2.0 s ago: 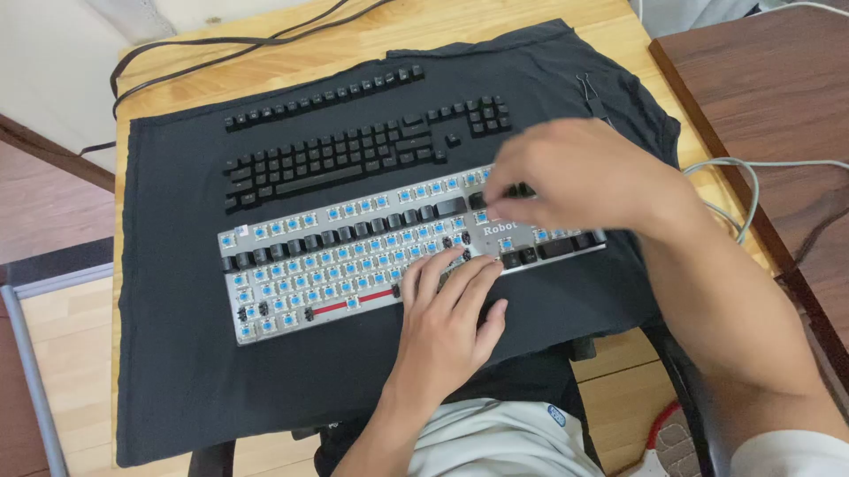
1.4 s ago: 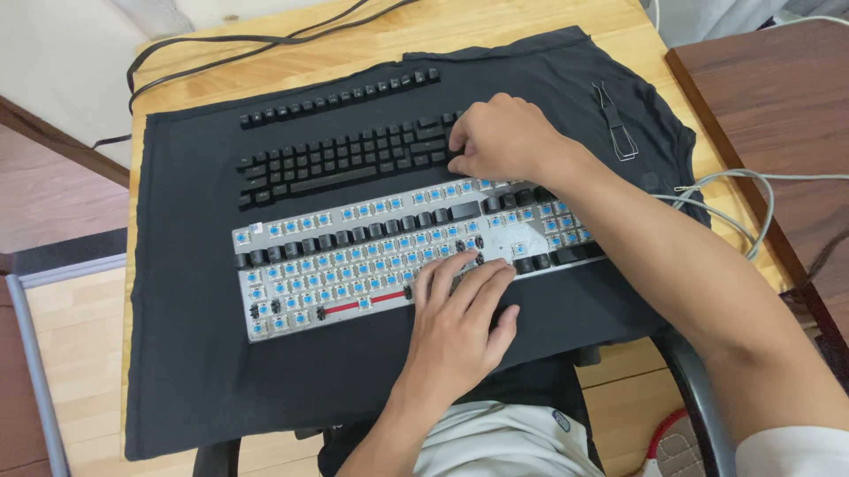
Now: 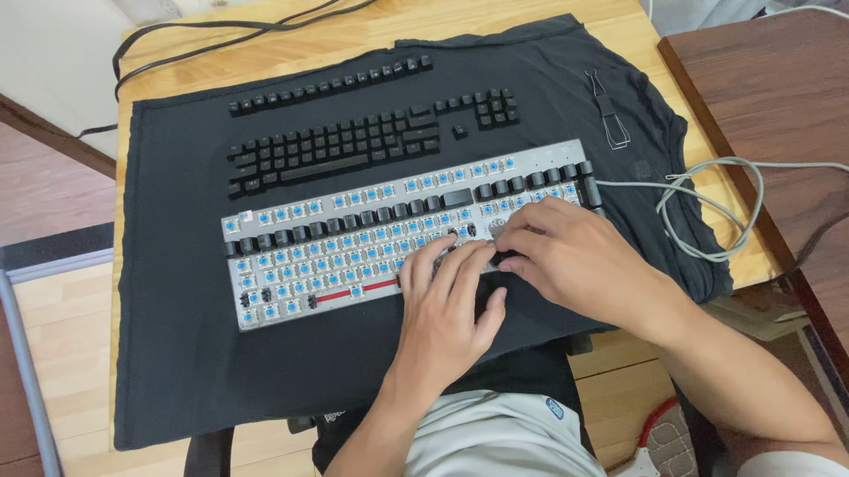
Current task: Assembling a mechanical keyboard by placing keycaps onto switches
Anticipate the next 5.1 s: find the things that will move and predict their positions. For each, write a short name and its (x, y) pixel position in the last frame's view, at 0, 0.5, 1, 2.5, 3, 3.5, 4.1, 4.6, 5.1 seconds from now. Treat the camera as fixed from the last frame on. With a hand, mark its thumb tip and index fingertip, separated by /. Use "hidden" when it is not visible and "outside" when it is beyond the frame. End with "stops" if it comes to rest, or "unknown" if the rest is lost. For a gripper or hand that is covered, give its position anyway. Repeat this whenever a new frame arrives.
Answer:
black Ctrl keycap: (430, 144) (430, 144) (430, 144) (427, 149) (457, 217) (474, 224) (460, 244) (470, 263) (474, 259)
left hand: (499, 289)/(493, 246) (501, 287)/(494, 248) (469, 289)/(470, 267) (471, 300)/(473, 271) (462, 282)/(462, 261) (455, 248)/(453, 212) (457, 243)/(460, 222) (469, 266)/(469, 257) (470, 262)/(472, 268)
right hand: (504, 261)/(505, 249) (504, 256)/(509, 258) (518, 248)/(518, 263) (437, 156)/(433, 145) (485, 223)/(478, 221) (483, 231)/(467, 208) (473, 242)/(453, 234) (483, 261)/(481, 261) (482, 261)/(481, 267)

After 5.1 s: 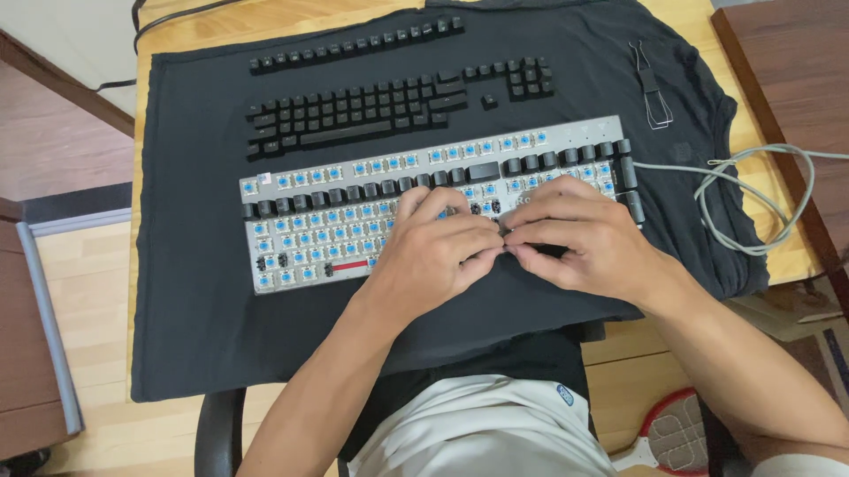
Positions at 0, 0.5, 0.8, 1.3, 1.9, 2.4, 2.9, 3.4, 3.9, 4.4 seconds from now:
small black keycap: (439, 118) (439, 118) (439, 118) (439, 118) (439, 118) (437, 121) (452, 174) (482, 238) (481, 243) (476, 245)
left hand: (497, 239)/(499, 246) (499, 242)/(496, 249) (499, 251)/(497, 251) (475, 264)/(490, 245) (476, 262)/(483, 257) (473, 262)/(481, 258) (467, 252)/(459, 246) (480, 260)/(475, 240) (478, 251)/(478, 239) (475, 250)/(474, 236)
right hand: (510, 239)/(509, 245) (508, 244)/(511, 249) (511, 240)/(515, 249) (507, 248)/(510, 253) (447, 125)/(445, 110) (446, 135)/(441, 119) (464, 190)/(461, 169) (490, 250)/(486, 238) (489, 245)/(485, 245) (489, 246)/(489, 249)

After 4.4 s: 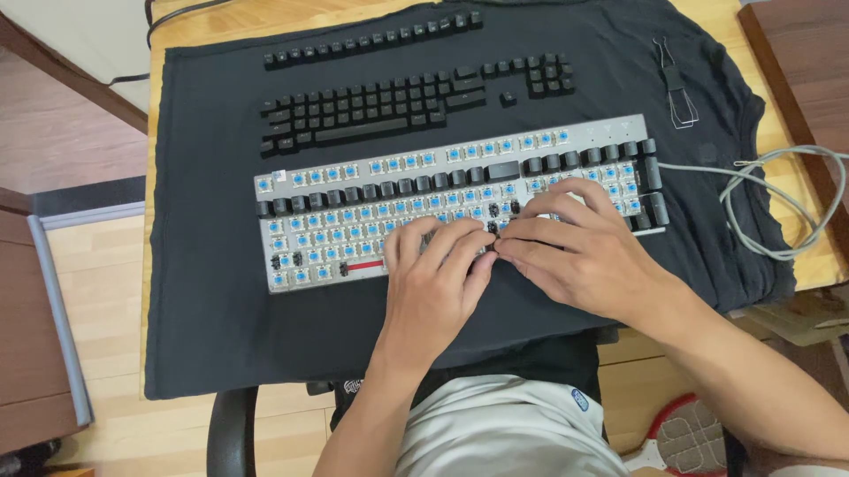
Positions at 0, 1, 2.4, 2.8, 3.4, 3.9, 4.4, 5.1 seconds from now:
small black keycap: (436, 118) (436, 118) (465, 116) (475, 237) (476, 246) stops
left hand: (491, 252)/(490, 237) (465, 279)/(477, 256) (467, 285)/(473, 257) (469, 276)/(467, 249) (469, 258)/(473, 250) (467, 261)/(473, 253) (461, 269)/(470, 256) (457, 280)/(462, 262)
right hand: (506, 247)/(506, 251) (477, 229)/(481, 245) (458, 129)/(461, 114) (483, 253)/(484, 234) (484, 254)/(477, 252) (482, 255)/(477, 255) (485, 261)/(484, 254) (464, 190)/(456, 164)

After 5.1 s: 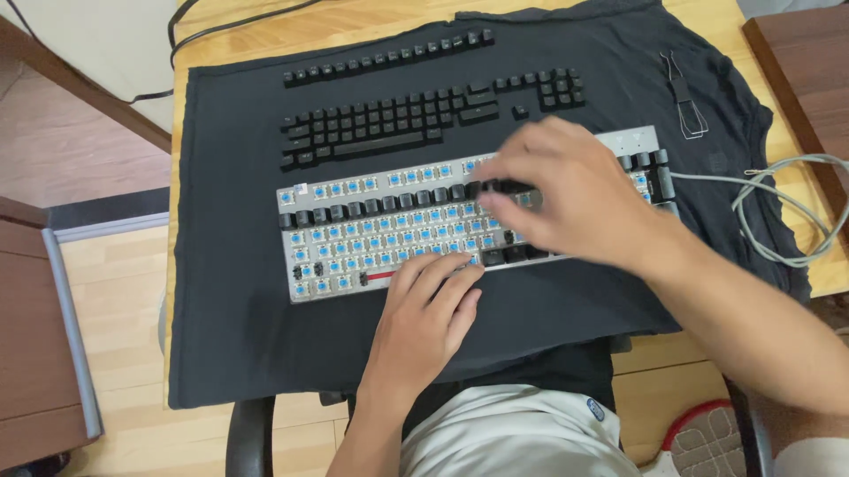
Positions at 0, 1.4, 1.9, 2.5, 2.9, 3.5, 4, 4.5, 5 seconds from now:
small black keycap: (434, 134) (453, 171) (464, 260) stops
black spacebar keycap: (378, 143) (378, 143) (378, 143) (378, 143) (378, 143) (378, 143) (378, 143) (380, 148) (370, 170)
left hand: (475, 288)/(480, 271) (457, 277)/(457, 263) (461, 276)/(452, 255) (464, 274)/(459, 269) (461, 274)/(459, 270) (462, 274)/(462, 262) (462, 281)/(459, 265) (461, 283)/(456, 266) (354, 278)/(346, 264)
right hand: (482, 200)/(474, 175) (458, 182)/(459, 170) (468, 273)/(472, 261) (474, 268)/(478, 269) (480, 262)/(482, 266) (468, 271)/(473, 261) (423, 146)/(422, 138) (425, 153)/(424, 138) (434, 177)/(432, 159)

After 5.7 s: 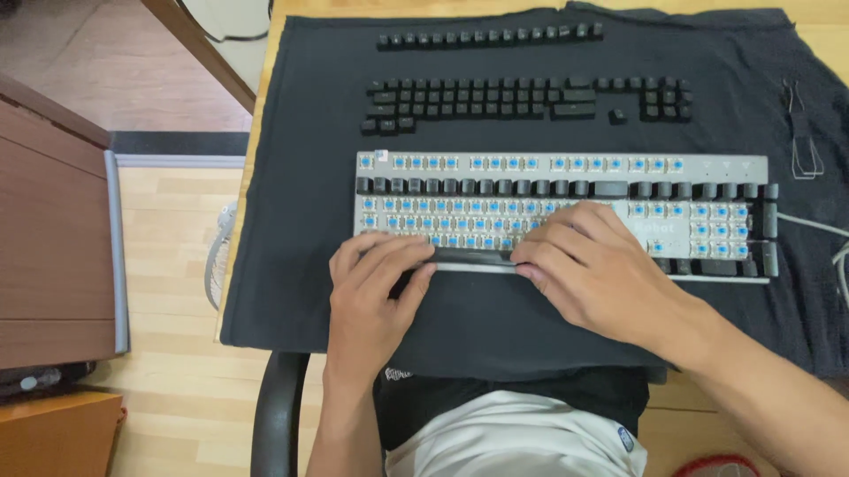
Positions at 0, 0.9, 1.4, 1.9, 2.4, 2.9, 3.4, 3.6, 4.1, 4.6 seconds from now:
small black keycap: (406, 123) (406, 123) (406, 123) (406, 123) (406, 123) (405, 129) (399, 161) (380, 239) (397, 265) (399, 265)
left hand: (432, 265)/(431, 252) (432, 267)/(431, 256) (417, 285)/(441, 254) (390, 246)/(398, 242) (378, 234)/(372, 211) (378, 236)/(375, 216) (389, 246)/(375, 212) (360, 229)/(366, 209) (386, 253)/(365, 204) (390, 252)/(369, 205)
right hand: (519, 269)/(519, 256) (513, 270)/(509, 264) (510, 265)/(504, 260) (454, 259)/(458, 261) (414, 131)/(406, 110) (406, 142)/(416, 135) (406, 165)/(399, 152) (398, 232)/(386, 232) (402, 268)/(401, 264) (400, 269)/(403, 262)

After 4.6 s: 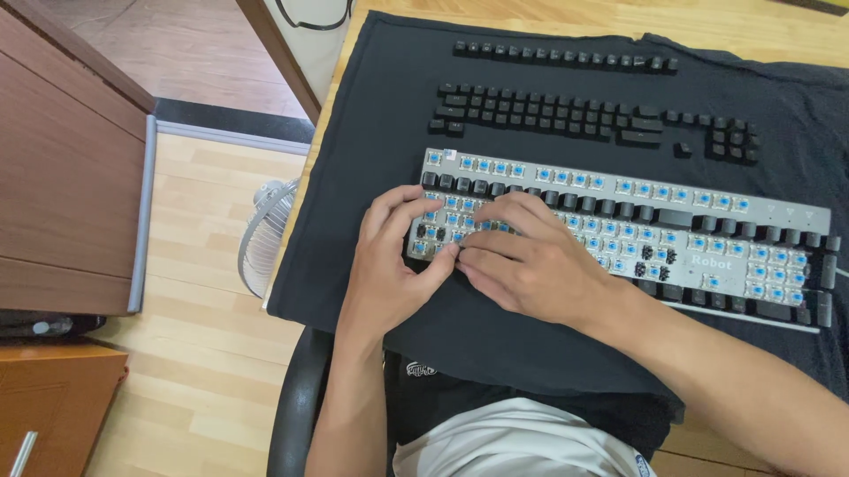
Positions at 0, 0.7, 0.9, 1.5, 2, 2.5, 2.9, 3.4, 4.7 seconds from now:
small black keycap: (455, 129) (455, 129) (455, 129) (455, 129) (455, 129) (454, 139) (441, 181) (435, 250) (435, 252)
left hand: (451, 247)/(440, 199) (452, 247)/(445, 200) (451, 247)/(445, 201) (434, 229)/(433, 199) (427, 229)/(431, 199) (422, 224)/(430, 202) (433, 236)/(427, 202) (432, 242)/(428, 202) (428, 246)/(433, 199)
right hand: (460, 265)/(463, 259) (459, 265)/(465, 262) (460, 266)/(467, 263) (465, 163)/(459, 163) (459, 136)/(457, 127) (462, 140)/(464, 148) (458, 186)/(455, 179) (445, 256)/(441, 256) (438, 265)/(443, 258)

